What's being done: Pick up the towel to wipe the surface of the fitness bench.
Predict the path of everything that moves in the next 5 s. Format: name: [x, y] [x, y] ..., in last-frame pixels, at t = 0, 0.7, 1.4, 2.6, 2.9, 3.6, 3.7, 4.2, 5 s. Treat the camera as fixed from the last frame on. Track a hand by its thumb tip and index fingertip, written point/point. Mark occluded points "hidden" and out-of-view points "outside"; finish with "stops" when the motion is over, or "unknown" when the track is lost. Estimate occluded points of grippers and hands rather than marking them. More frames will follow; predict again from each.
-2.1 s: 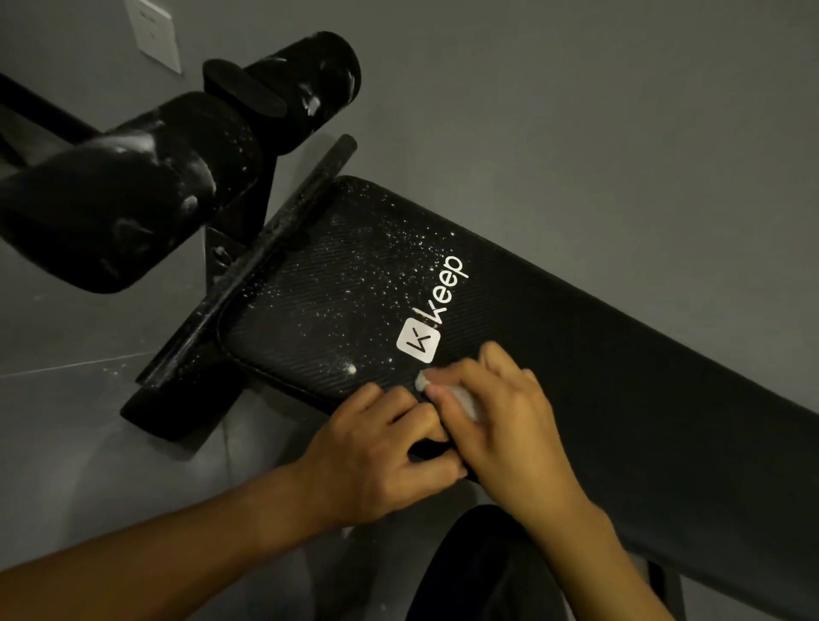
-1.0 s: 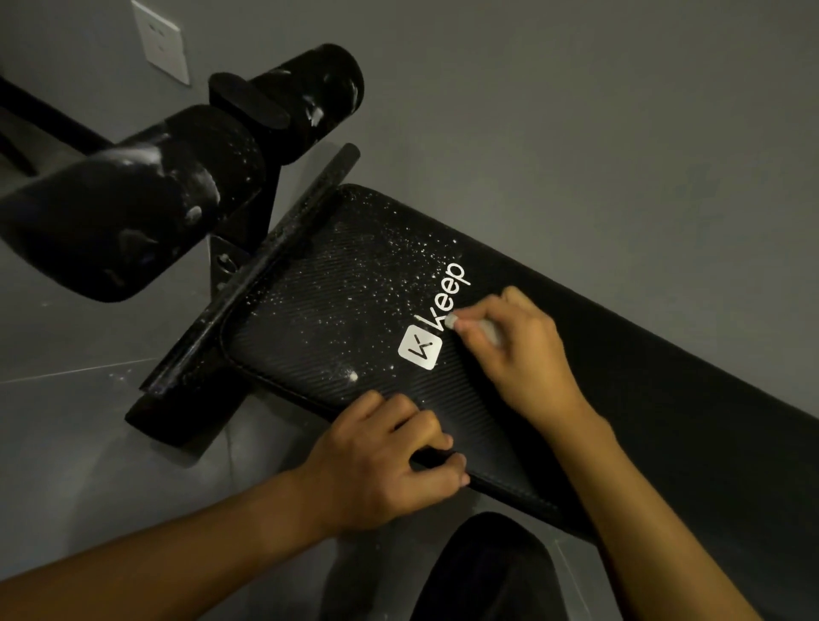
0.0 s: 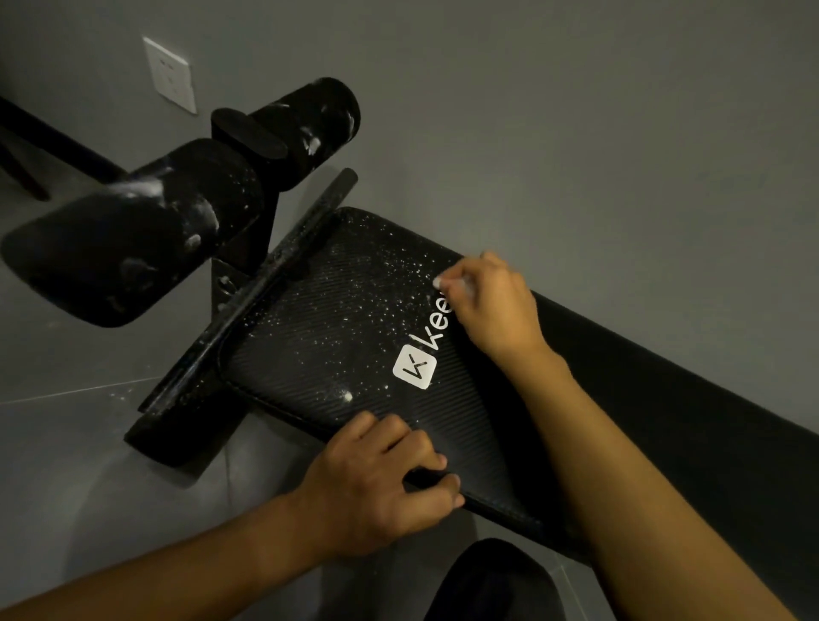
small grey-white towel: [458, 286] [447, 288] [455, 285] [461, 327] [459, 325] [446, 258] [438, 260] [418, 280] [421, 279]
right hand: [444, 276]/[442, 277] [432, 279]/[430, 277] [441, 276]/[440, 276] [475, 269]/[472, 254] [445, 338]/[442, 283] [442, 264]/[448, 243] [424, 260]/[429, 246] [400, 278]/[400, 271] [401, 276]/[401, 268]

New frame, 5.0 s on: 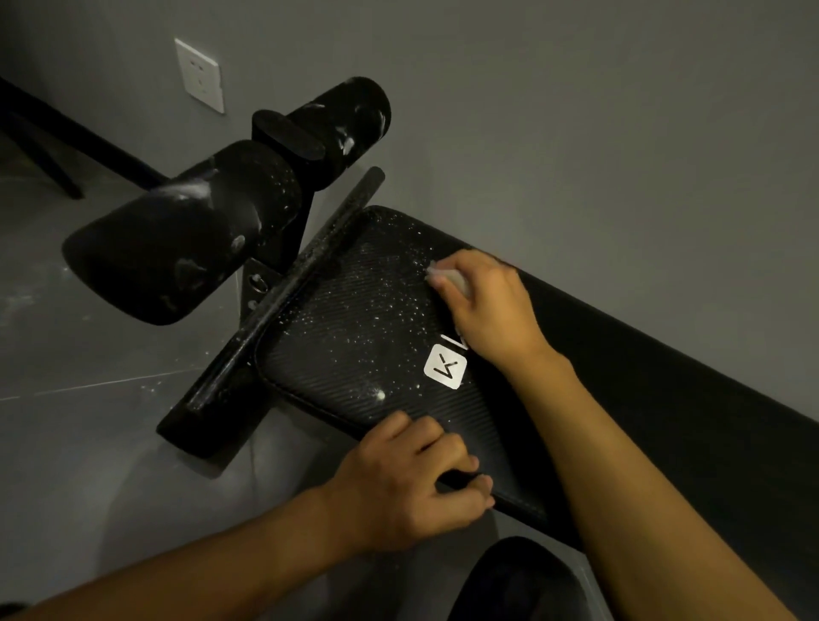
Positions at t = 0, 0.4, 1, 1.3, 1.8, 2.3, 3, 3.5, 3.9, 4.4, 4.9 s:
small grey-white towel: [450, 278] [459, 274] [469, 387] [459, 372] [433, 370] [437, 344] [452, 246] [440, 233] [439, 242] [405, 220] [407, 261]
right hand: [431, 274]/[430, 267] [441, 270]/[443, 261] [450, 384]/[435, 372] [445, 369]/[428, 351] [422, 368]/[407, 349] [417, 341]/[405, 323] [436, 239]/[438, 235] [424, 227]/[425, 223] [423, 238]/[425, 230] [391, 216]/[390, 209] [391, 260]/[387, 247]

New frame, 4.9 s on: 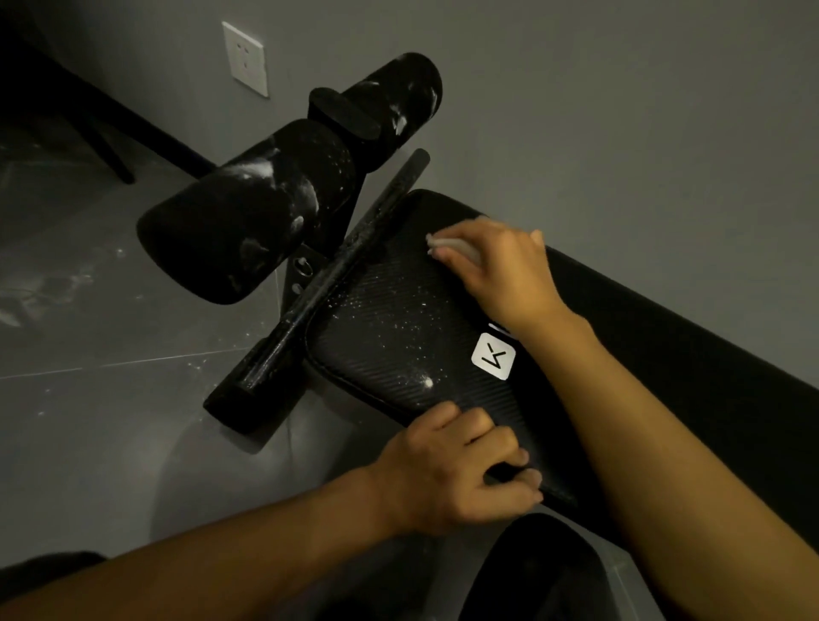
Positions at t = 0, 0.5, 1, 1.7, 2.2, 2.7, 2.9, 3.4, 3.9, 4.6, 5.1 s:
small grey-white towel: [454, 247] [468, 263] [439, 256] [374, 319] [458, 298] [469, 384] [429, 375] [416, 368] [419, 354] [518, 306] [477, 257]
left hand: [522, 458]/[519, 455] [528, 459]/[517, 460] [527, 461]/[520, 463] [526, 457]/[523, 462] [524, 457]/[521, 460] [528, 458]/[523, 462] [530, 465]/[528, 466] [530, 465]/[529, 461] [533, 471]/[535, 462] [533, 465]/[527, 459] [527, 459]/[521, 452]
right hand: [438, 245]/[434, 232] [449, 261]/[444, 245] [419, 257]/[419, 239] [354, 326]/[342, 307] [441, 302]/[427, 282] [451, 384]/[428, 374] [416, 378]/[399, 367] [415, 376]/[397, 367] [419, 364]/[401, 357] [510, 306]/[497, 286] [463, 257]/[457, 240]

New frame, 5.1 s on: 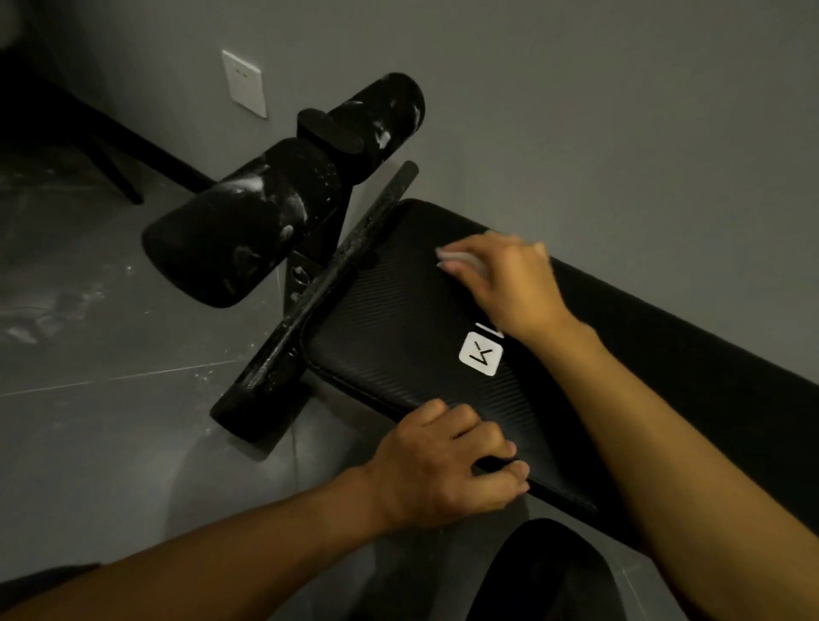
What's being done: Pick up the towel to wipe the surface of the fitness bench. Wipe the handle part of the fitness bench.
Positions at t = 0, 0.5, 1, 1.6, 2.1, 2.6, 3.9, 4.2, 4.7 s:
small grey-white towel: [462, 260] [399, 312] [398, 248] [406, 246] [257, 201] [277, 201] [318, 175] [312, 197] [324, 158]
black foam roller pad: [242, 222] [242, 222] [242, 222] [257, 212] [237, 215] [255, 212] [253, 218] stops
left hand: [512, 449]/[504, 442] [516, 452]/[512, 448] [524, 475]/[515, 446] [242, 205]/[217, 178] [226, 203]/[220, 185] [232, 227]/[213, 180] [245, 268]/[203, 177] [252, 264]/[210, 182] [249, 257]/[207, 181]
right hand: [448, 261]/[443, 245] [384, 318]/[373, 301] [389, 248]/[390, 238] [395, 248]/[391, 230] [231, 196]/[214, 168] [247, 206]/[235, 183] [287, 170]/[287, 155] [280, 193]/[280, 175] [293, 153]/[294, 137]

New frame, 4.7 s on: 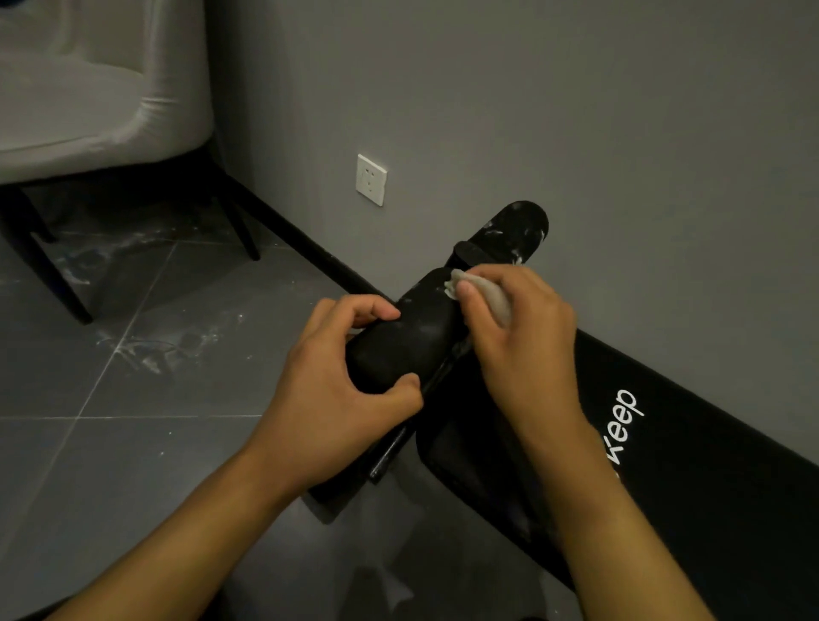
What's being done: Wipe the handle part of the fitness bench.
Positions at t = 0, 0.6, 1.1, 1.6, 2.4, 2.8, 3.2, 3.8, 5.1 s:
small grey-white towel: [484, 293] [458, 345] [439, 363] [445, 342] [462, 320] [477, 316] [474, 299] [453, 336] [457, 345]
left hand: [423, 381]/[404, 318] [425, 383]/[400, 318] [430, 389]/[402, 314] [427, 378]/[398, 302] [431, 387]/[400, 309] [434, 394]/[411, 312] [432, 394]/[410, 314] [428, 391]/[397, 311] [414, 371]/[415, 311]
right hand: [460, 288]/[459, 273] [434, 336]/[425, 319] [412, 355]/[404, 340] [413, 338]/[406, 324] [435, 311]/[431, 298] [449, 306]/[445, 293] [447, 289]/[444, 279] [424, 332]/[416, 319] [429, 334]/[423, 322]

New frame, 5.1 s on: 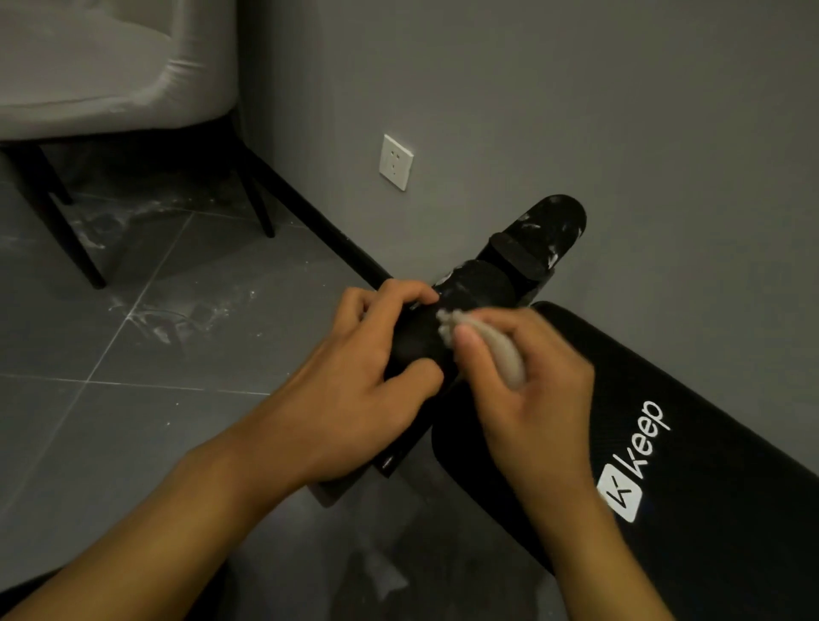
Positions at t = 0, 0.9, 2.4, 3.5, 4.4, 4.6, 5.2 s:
small grey-white towel: [490, 342] [518, 288] [504, 320] [552, 353] [497, 424] [539, 332] [467, 381]
left hand: [444, 366]/[450, 303] [449, 387]/[448, 296] [444, 418]/[441, 315] [447, 418]/[439, 310] [443, 420]/[438, 312] [444, 421]/[441, 315] [457, 418]/[441, 318]
right hand: [461, 328]/[455, 315] [495, 271]/[486, 264] [473, 305]/[470, 298] [571, 337]/[601, 312] [494, 448]/[483, 396] [524, 348]/[533, 307] [465, 356]/[459, 340]

